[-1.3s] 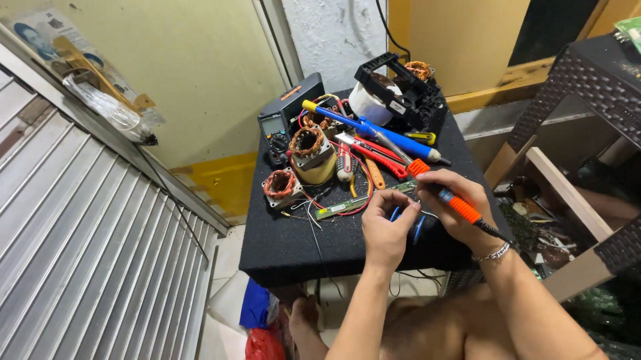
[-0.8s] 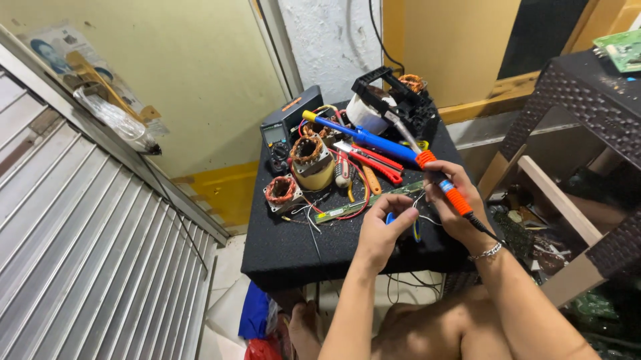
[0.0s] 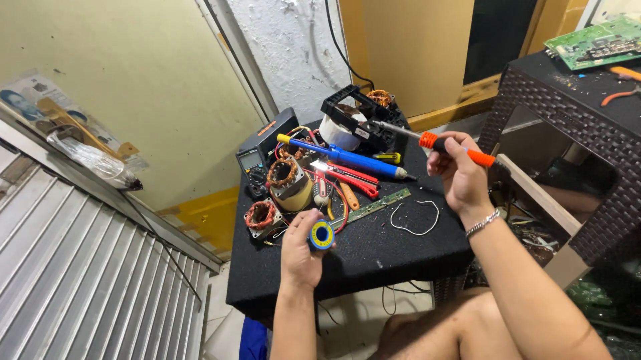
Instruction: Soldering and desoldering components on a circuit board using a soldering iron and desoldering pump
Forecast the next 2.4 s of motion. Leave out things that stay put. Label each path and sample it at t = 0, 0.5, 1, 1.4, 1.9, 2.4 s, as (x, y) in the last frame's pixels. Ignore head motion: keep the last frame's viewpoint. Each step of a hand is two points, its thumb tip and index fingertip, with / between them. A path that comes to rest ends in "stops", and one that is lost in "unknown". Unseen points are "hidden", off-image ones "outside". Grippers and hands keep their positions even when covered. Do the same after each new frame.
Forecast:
orange-handled soldering iron: (441, 145) (433, 162) (423, 168) (419, 170) stops
blue and yellow solder spool: (320, 236) (340, 233) stops
left hand: (314, 208)/(321, 215) (349, 219)/(349, 218) (349, 221)/(346, 227) stops
right hand: (449, 138)/(441, 136) (438, 147)/(432, 156) (423, 152)/(421, 160) (418, 155)/(416, 162) stops

